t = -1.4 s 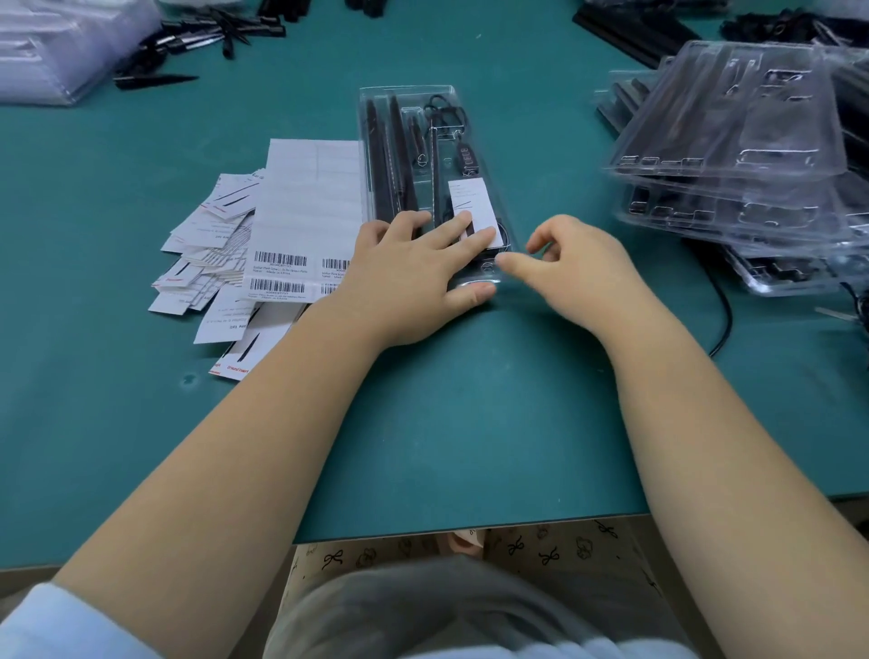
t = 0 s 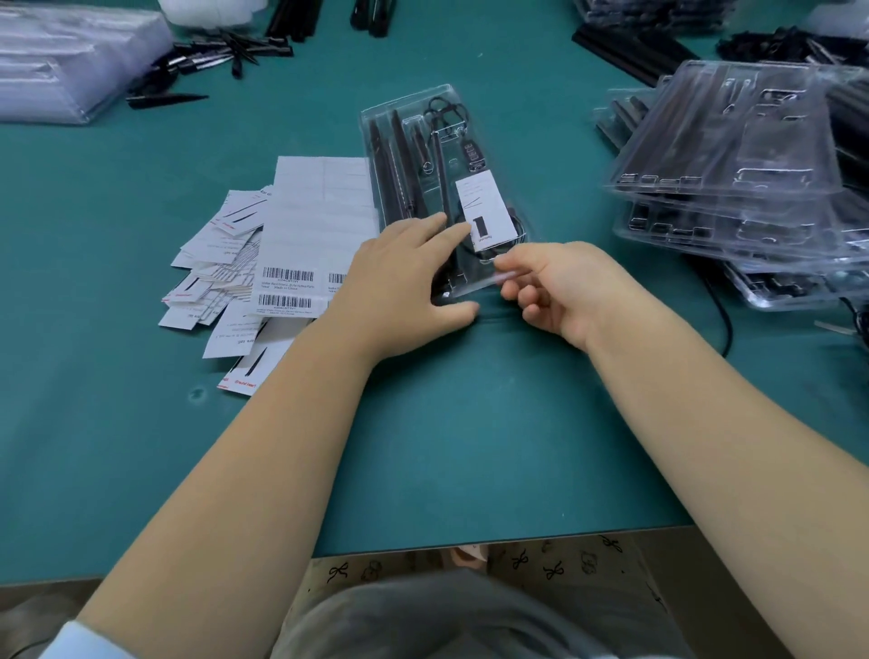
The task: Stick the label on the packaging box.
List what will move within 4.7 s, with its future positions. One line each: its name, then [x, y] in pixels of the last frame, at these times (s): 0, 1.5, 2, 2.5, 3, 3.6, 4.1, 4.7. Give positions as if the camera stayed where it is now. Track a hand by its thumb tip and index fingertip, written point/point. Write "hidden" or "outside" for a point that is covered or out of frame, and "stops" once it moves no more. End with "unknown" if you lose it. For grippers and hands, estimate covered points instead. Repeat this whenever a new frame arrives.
clear blister pack with black rods, cable and white card: [445, 197] [447, 161] [391, 221] [461, 230] [479, 281] stops
white barcode label sheet: [318, 236] [318, 236] [318, 236] [318, 236] [318, 236] [328, 221] [331, 209] [396, 140]
left hand: [473, 299]/[465, 217] [434, 131]/[476, 141] [405, 219]/[403, 216] [429, 237]/[424, 229] [427, 234]/[401, 240] [285, 242]/[244, 170] [322, 216]/[354, 186] [395, 201]/[418, 172]
right hand: [493, 261]/[500, 274] [489, 168]/[488, 191] [375, 237]/[385, 268] [496, 220]/[513, 216] [516, 256]/[546, 266] [473, 241]/[471, 250] [348, 217]/[345, 181] [417, 175]/[406, 143]

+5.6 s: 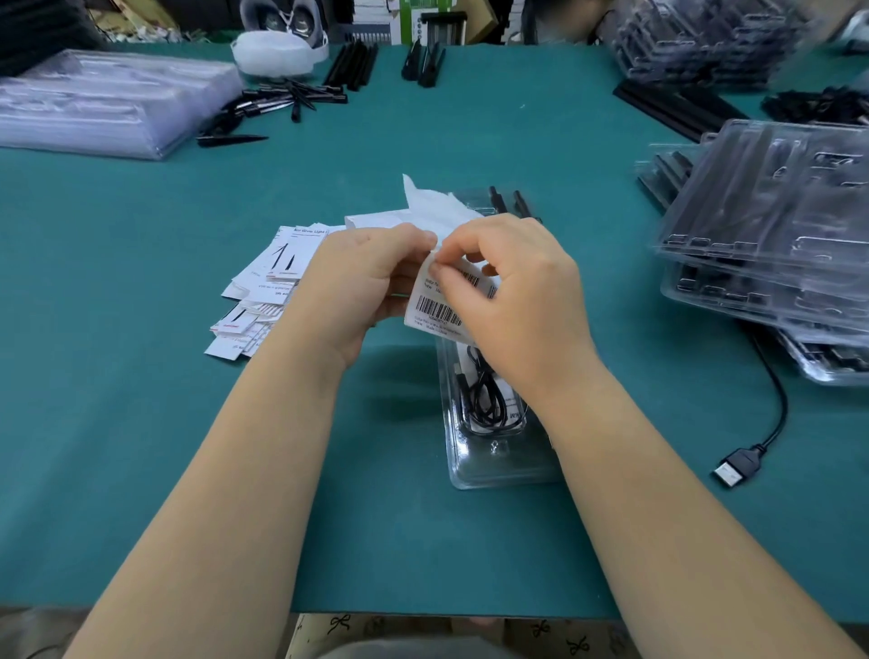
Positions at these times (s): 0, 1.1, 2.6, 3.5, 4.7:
clear blister pack with black rods, cable and white card: [502, 374] [502, 374] [524, 419] [524, 420] [535, 422]
white barcode label sheet: [434, 245] [353, 270] [346, 267] stops
small barcode sticker: [459, 276] [506, 206] [474, 256] [470, 266] [469, 267]
left hand: [431, 243]/[450, 264] [291, 263]/[281, 288] [490, 322]/[456, 239] [489, 322]/[461, 283] [479, 320]/[455, 293]
right hand: [446, 263]/[443, 264] [505, 221]/[510, 198] [490, 234]/[491, 247] [490, 244]/[501, 260] [471, 279]/[465, 252]

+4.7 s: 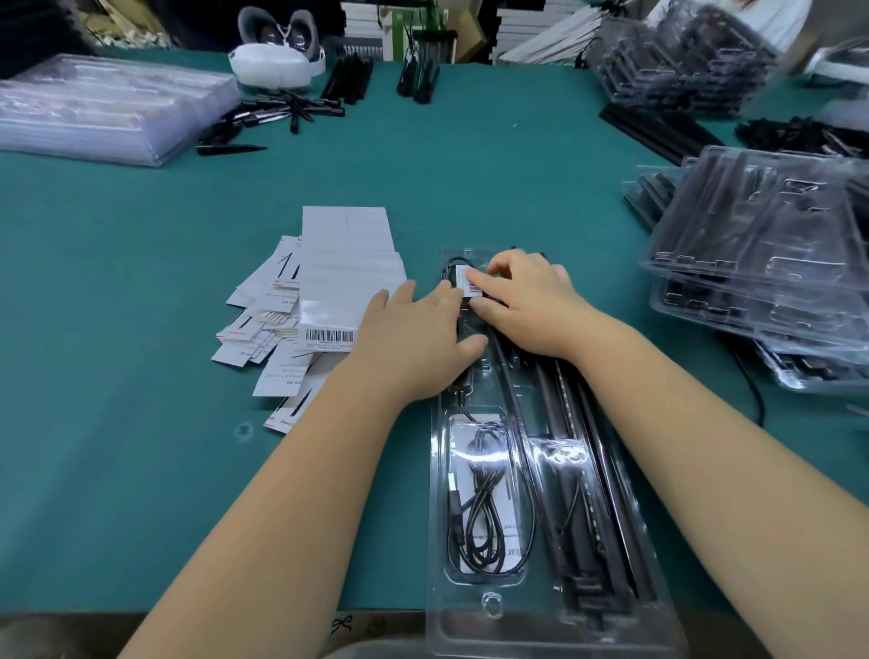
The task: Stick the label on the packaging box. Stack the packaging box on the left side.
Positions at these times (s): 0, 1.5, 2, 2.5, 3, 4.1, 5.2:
clear blister pack with black rods, cable and white card: [532, 428] [532, 433] [558, 438] [494, 380] [191, 277] [197, 304] [197, 304]
small barcode sticker: [468, 280] [499, 280] [504, 279] [465, 216] [186, 136] [223, 208] [223, 208]
clear blister pack with black rods: [758, 220] [758, 220] [758, 220] [758, 220] [758, 220] [758, 220] [678, 190]
left hand: [479, 331]/[455, 304] [510, 400]/[461, 308] [491, 488]/[457, 428] [461, 445]/[417, 343] [76, 278]/[85, 271] [473, 273]/[464, 244] [589, 242]/[585, 233]
right hand: [469, 292]/[463, 266] [569, 390]/[571, 331] [595, 472]/[590, 422] [518, 415]/[551, 356] [172, 319]/[272, 288] [492, 269]/[510, 223] [762, 268]/[739, 285]

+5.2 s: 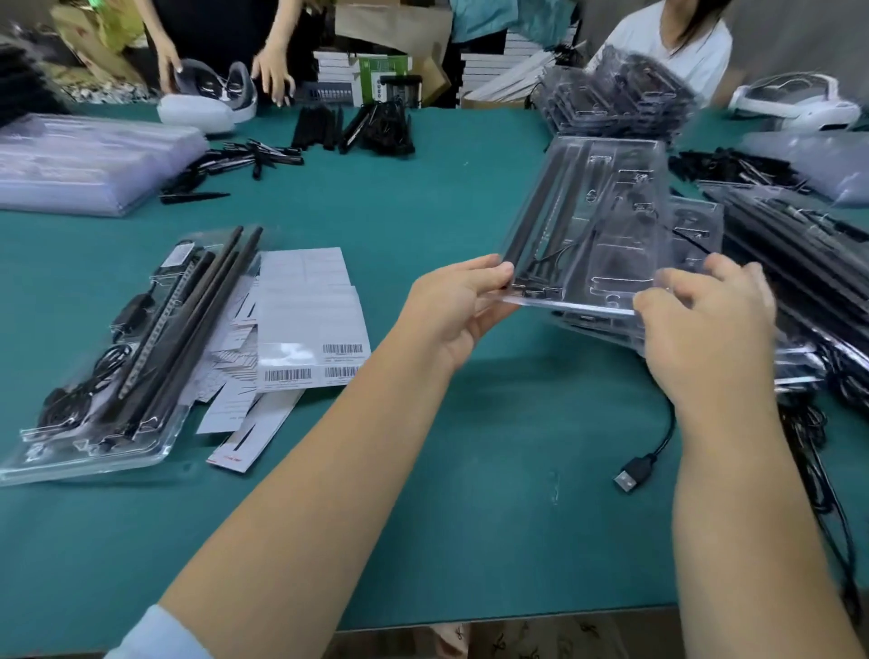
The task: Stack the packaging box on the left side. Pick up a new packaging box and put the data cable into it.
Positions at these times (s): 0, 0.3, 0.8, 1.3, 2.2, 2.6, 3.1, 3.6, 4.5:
clear blister pack with black rods: [591, 224] [530, 262] [602, 250] [498, 228] [397, 280] [433, 295] stops
black USB data cable: [804, 428] [804, 428] [783, 412] [800, 396] [457, 419] [481, 447] [486, 452] stops
clear blister pack with black rods: [686, 245] [686, 245] [686, 245] [686, 245] [633, 262] [696, 263] [687, 262] stops
left hand: [509, 275]/[505, 267] [473, 320]/[471, 306] [528, 355]/[544, 334] [454, 311]/[474, 300] [385, 319]/[388, 319] [429, 330]/[408, 313] [486, 366]/[451, 292] [486, 399]/[469, 312] [461, 341]/[462, 295]
right hand: [648, 293]/[636, 308] [603, 333]/[592, 311] [775, 372]/[777, 369] [772, 330]/[766, 321] [546, 344]/[536, 326] [649, 365]/[615, 342] [525, 320]/[505, 309] [508, 348]/[500, 363] [467, 329]/[478, 308]

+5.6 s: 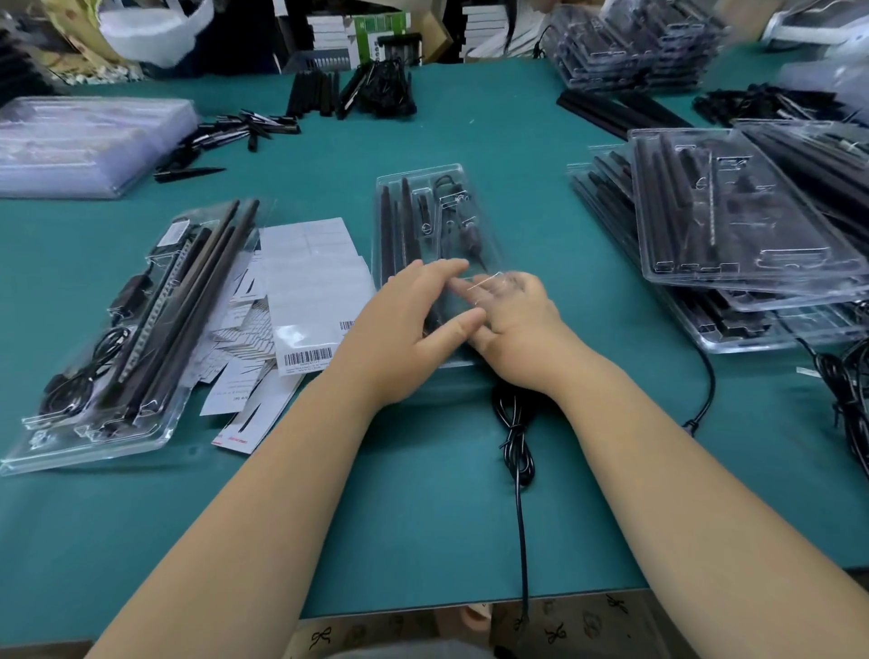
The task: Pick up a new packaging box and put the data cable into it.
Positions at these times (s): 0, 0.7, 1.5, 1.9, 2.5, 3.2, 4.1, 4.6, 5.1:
black USB data cable: [516, 435] [505, 428] [427, 367] [434, 289] [455, 315] [448, 308] [434, 309] [436, 305] [448, 310]
left hand: [478, 312]/[465, 264] [478, 346]/[469, 278] [469, 339]/[467, 274] [439, 301]/[468, 267] [482, 287]/[463, 325] [471, 269]/[483, 298] [457, 308]/[460, 290] [455, 307]/[457, 293] [460, 316]/[467, 295]
right hand: [462, 316]/[441, 277] [489, 356]/[531, 373] [487, 358]/[492, 383] [488, 233]/[470, 263] [483, 244]/[479, 255] [456, 295]/[471, 288] [468, 338]/[489, 304] [456, 385]/[466, 381] [477, 328]/[497, 347]

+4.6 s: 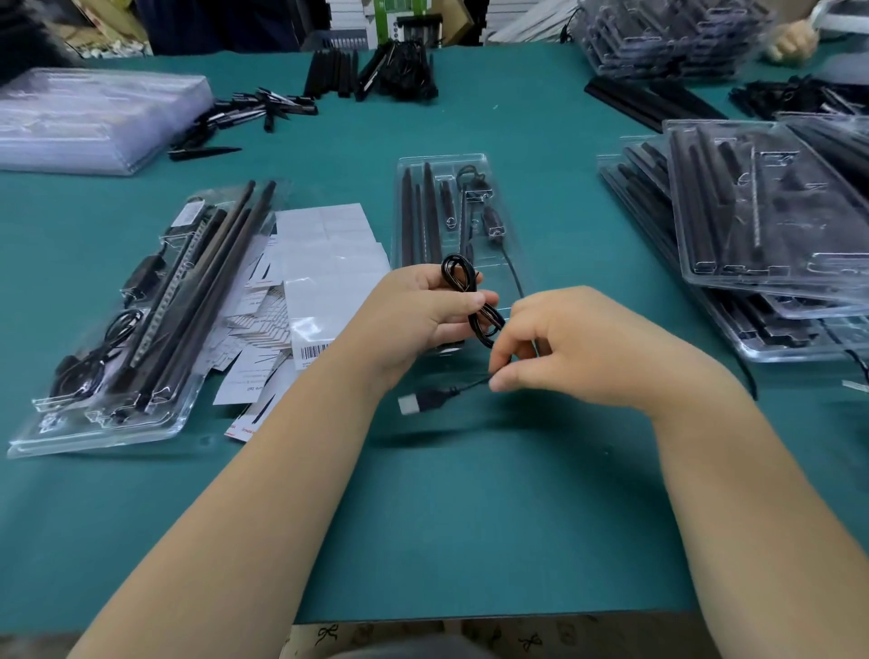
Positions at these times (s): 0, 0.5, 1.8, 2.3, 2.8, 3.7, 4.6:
black USB data cable: [475, 302] [485, 305] [488, 285] [568, 286] [541, 276] [494, 264] [503, 285]
left hand: [480, 302]/[482, 287] [485, 312]/[494, 290] [499, 301]/[510, 302] [524, 328]/[503, 271] [505, 292]/[506, 254] [508, 300]/[509, 259] [481, 328]/[470, 260]
right hand: [480, 384]/[492, 381] [502, 324]/[522, 345] [475, 316]/[502, 340] [551, 301]/[560, 310] [526, 292]/[530, 301] [497, 303]/[507, 252] [490, 299]/[516, 257]

